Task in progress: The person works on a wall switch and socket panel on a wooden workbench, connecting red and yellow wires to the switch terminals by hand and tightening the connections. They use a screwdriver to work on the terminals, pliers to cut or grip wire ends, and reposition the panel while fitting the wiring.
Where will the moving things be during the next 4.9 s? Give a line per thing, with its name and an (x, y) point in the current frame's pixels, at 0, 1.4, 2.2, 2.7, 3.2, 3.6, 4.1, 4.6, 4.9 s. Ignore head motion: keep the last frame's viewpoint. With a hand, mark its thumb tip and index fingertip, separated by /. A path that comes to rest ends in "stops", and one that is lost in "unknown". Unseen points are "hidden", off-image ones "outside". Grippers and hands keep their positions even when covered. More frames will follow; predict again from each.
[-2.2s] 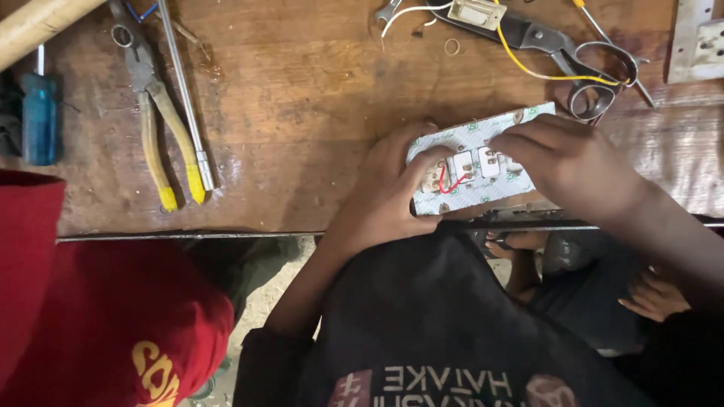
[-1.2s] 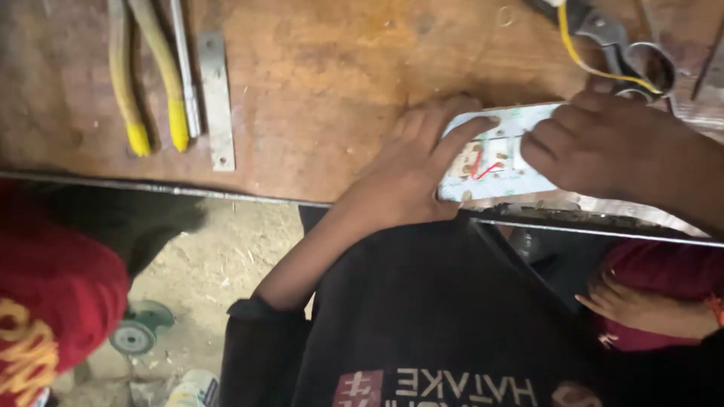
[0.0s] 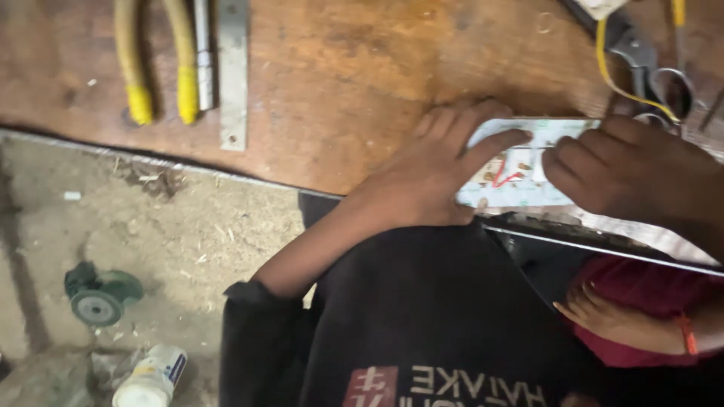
white switch and socket panel: (529, 163) (591, 150) (528, 137) (527, 136) (530, 128) (531, 125) (519, 127) stops
green-handled screwdriver: (679, 20) (679, 20) (714, 106) outside (678, 122) (618, 97) (581, 93) (613, 85) (591, 98)
joined red and white wires: hidden (588, 144) (588, 144) (588, 144) (588, 144) (588, 144) (553, 136) (571, 140) (559, 135)
left hand: (469, 214)/(525, 133) (510, 196)/(573, 112) (518, 153)/(540, 123) (521, 145)/(531, 126) (529, 173)/(538, 116) (522, 167)/(545, 115) (521, 169)/(533, 119) (525, 167)/(536, 115) (528, 160)/(535, 113)
right hand: (576, 165)/(562, 152) outside unknown

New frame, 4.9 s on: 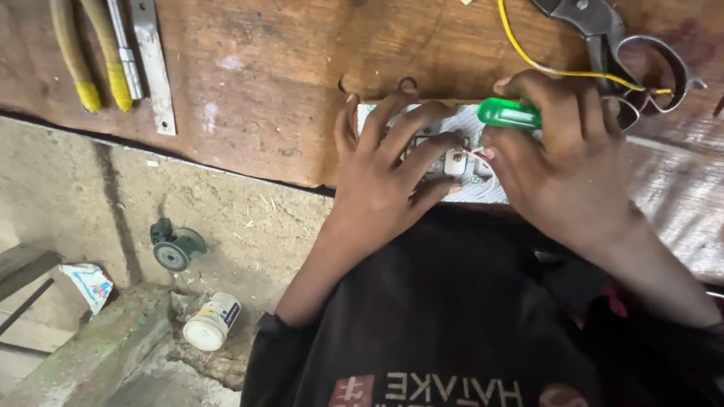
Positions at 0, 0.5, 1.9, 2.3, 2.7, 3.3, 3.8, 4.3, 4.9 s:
white switch and socket panel: (446, 153) (452, 154) (466, 168) (463, 171) (470, 177) (476, 166) (474, 167) (478, 163) (480, 164)
green-handled screwdriver: (526, 115) (518, 116) (523, 128) (518, 131) (524, 135) (525, 122) (534, 136) (552, 130) (544, 135)
joined red and white wires: (482, 161) (481, 154) (487, 162) (487, 164) (499, 171) (498, 158) (498, 167) (509, 164) (512, 161)
left hand: (454, 185)/(452, 140) (464, 186)/(447, 142) (466, 170)/(466, 152) (466, 172)/(464, 154) (463, 164)/(463, 148) (464, 165)/(473, 150) (458, 173)/(465, 160) (471, 198)/(469, 143) (471, 195)/(469, 142)
right hand: (488, 141)/(502, 135) (487, 156)/(495, 145) (498, 160)/(506, 151) (491, 165)/(507, 155) (502, 164)/(517, 149) (505, 160)/(517, 149) (507, 171)/(523, 157) (516, 169)/(529, 159) (527, 171)/(537, 160)

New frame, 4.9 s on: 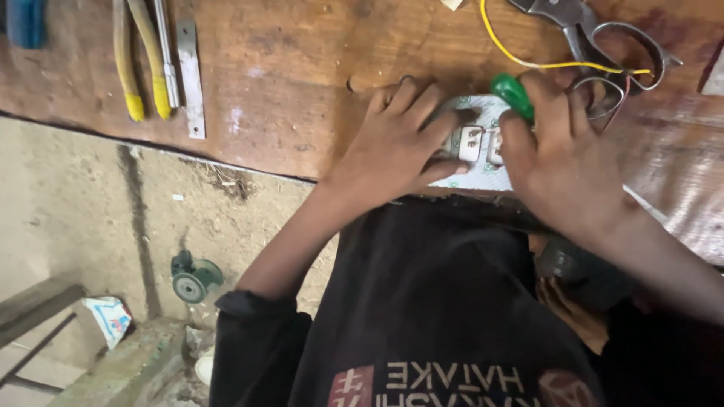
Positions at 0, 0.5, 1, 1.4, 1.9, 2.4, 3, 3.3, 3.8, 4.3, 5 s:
white switch and socket panel: (469, 142) (465, 137) (450, 158) stops
green-handled screwdriver: (519, 99) (690, 44) (562, 88) (607, 90) (611, 94) (671, 73) (639, 67) outside (609, 39) stops
joined red and white wires: (496, 131) (611, 94) (534, 136) (531, 135) (542, 156) (565, 117) (568, 120) (531, 88) (507, 83) (530, 111) (540, 122)
yellow wire: (529, 64) (520, 60) (484, 62) (487, 54) (470, 43) (500, 33) (493, 45) (551, 107) (544, 107) (493, 45) (437, 30)
left hand: (463, 171)/(456, 120) (458, 165)/(461, 112) (515, 150)/(517, 127) (483, 122)/(486, 109) (509, 138)/(525, 118) (546, 138)/(559, 96) (527, 150)/(559, 124) (508, 109)/(535, 71) (487, 106)/(507, 71) (510, 118)/(516, 94) (508, 135)/(514, 114)
right hand: (511, 141)/(518, 128) (620, 114)/(628, 94) (532, 137)/(537, 124) (546, 130)/(564, 128) (563, 145)/(582, 131) (570, 123)/(591, 118) (571, 131)/(597, 112) (678, 4)/outside (533, 93)/(543, 58) (552, 72)/(563, 77) (570, 109)/(594, 87)

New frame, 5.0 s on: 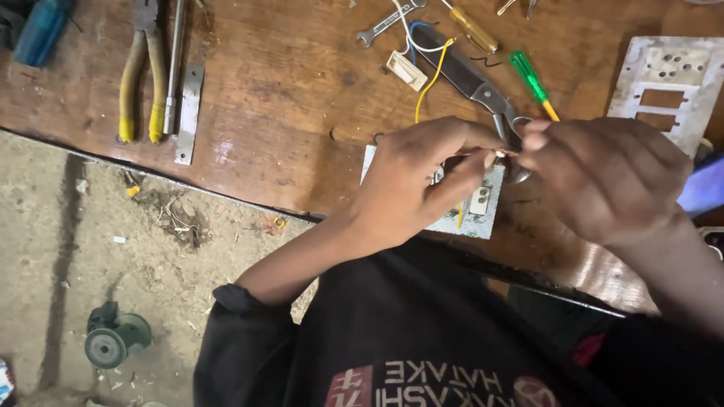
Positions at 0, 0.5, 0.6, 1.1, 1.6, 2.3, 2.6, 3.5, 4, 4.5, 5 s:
joined red and white wires: (506, 154) (509, 146) (516, 140) (508, 153) (510, 162) (505, 170) (512, 152) (606, 183) (506, 161) (516, 174) (526, 186)
yellow wire: (423, 96) (416, 95) (421, 93) (423, 90) (420, 88) (413, 99) (407, 100) (509, 118) (572, 129) (592, 133) (616, 167)
left hand: (483, 163)/(490, 145) (486, 164)/(491, 150) (484, 166)/(498, 149) (489, 165)/(496, 145) (487, 176)/(499, 160) (495, 181)/(496, 162) (486, 182)/(500, 158) (526, 156)/(538, 122) (489, 162)/(492, 151) (470, 169)/(493, 155) (481, 176)/(503, 172)
right hand: (523, 147)/(540, 131) (523, 147)/(524, 155) (531, 146)/(523, 154) (513, 149)/(530, 131) (520, 170)/(525, 173) (523, 160)/(531, 161) (516, 173)/(517, 177) (547, 157)/(547, 132) (494, 161)/(512, 150) (493, 174)/(509, 160) (498, 190)/(504, 176)

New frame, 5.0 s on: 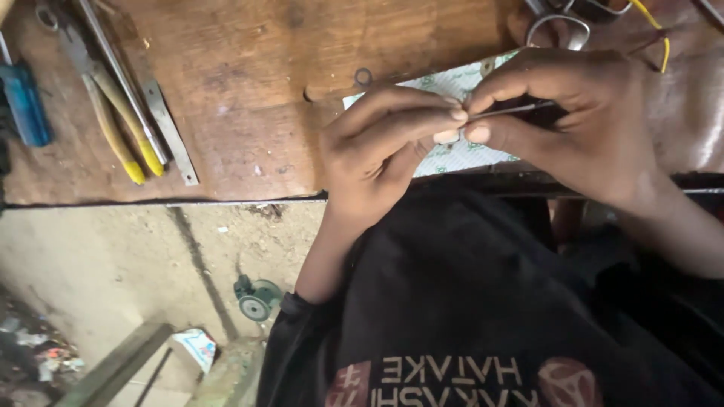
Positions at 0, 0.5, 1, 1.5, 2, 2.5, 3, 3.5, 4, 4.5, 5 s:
white switch and socket panel: (439, 120) (443, 123) (442, 129) (440, 134) (434, 135) (436, 132) (434, 132) (427, 141) (430, 136) (434, 136) (431, 142)
joined red and white wires: (503, 111) (458, 118) (449, 123) (446, 126) (438, 127) (434, 118) (431, 125) (439, 135) (436, 125) stops
left hand: (435, 123)/(455, 111) (438, 147)/(420, 116) (433, 142)/(422, 123) (432, 146)/(420, 127) (430, 150)/(418, 130) (431, 144)/(415, 121) (431, 146)/(414, 130) (431, 138)/(422, 127) (438, 176)/(411, 114) (441, 184)/(413, 120) (430, 158)/(416, 125)
right hand: (467, 129)/(472, 105) (464, 120)/(468, 106) (456, 123)/(465, 114) (454, 130)/(459, 119) (458, 120)/(455, 122) (457, 113)/(441, 103) (439, 122)/(442, 116) (447, 134)/(451, 126) (445, 122)/(450, 121) (454, 122)/(450, 119) (450, 132)/(440, 119)

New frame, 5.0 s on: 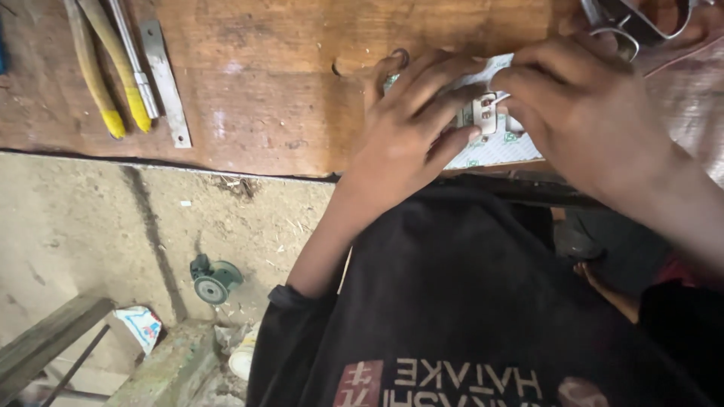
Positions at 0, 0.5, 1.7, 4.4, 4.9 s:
white switch and socket panel: (484, 115) (483, 116) (467, 123) stops
joined red and white wires: (500, 98) (497, 106) (564, 149) outside hidden
yellow-handled pliers: (100, 47) (100, 47) (100, 47) (100, 47) (45, 15)
left hand: (482, 132)/(477, 93) (480, 128)/(470, 106) (534, 160)/(540, 136) outside (305, 390)/(303, 380)
right hand: (510, 106)/(506, 89) (518, 104)/(515, 97) (532, 184)/(573, 114) (143, 149)/(137, 141) (160, 51)/(156, 35)

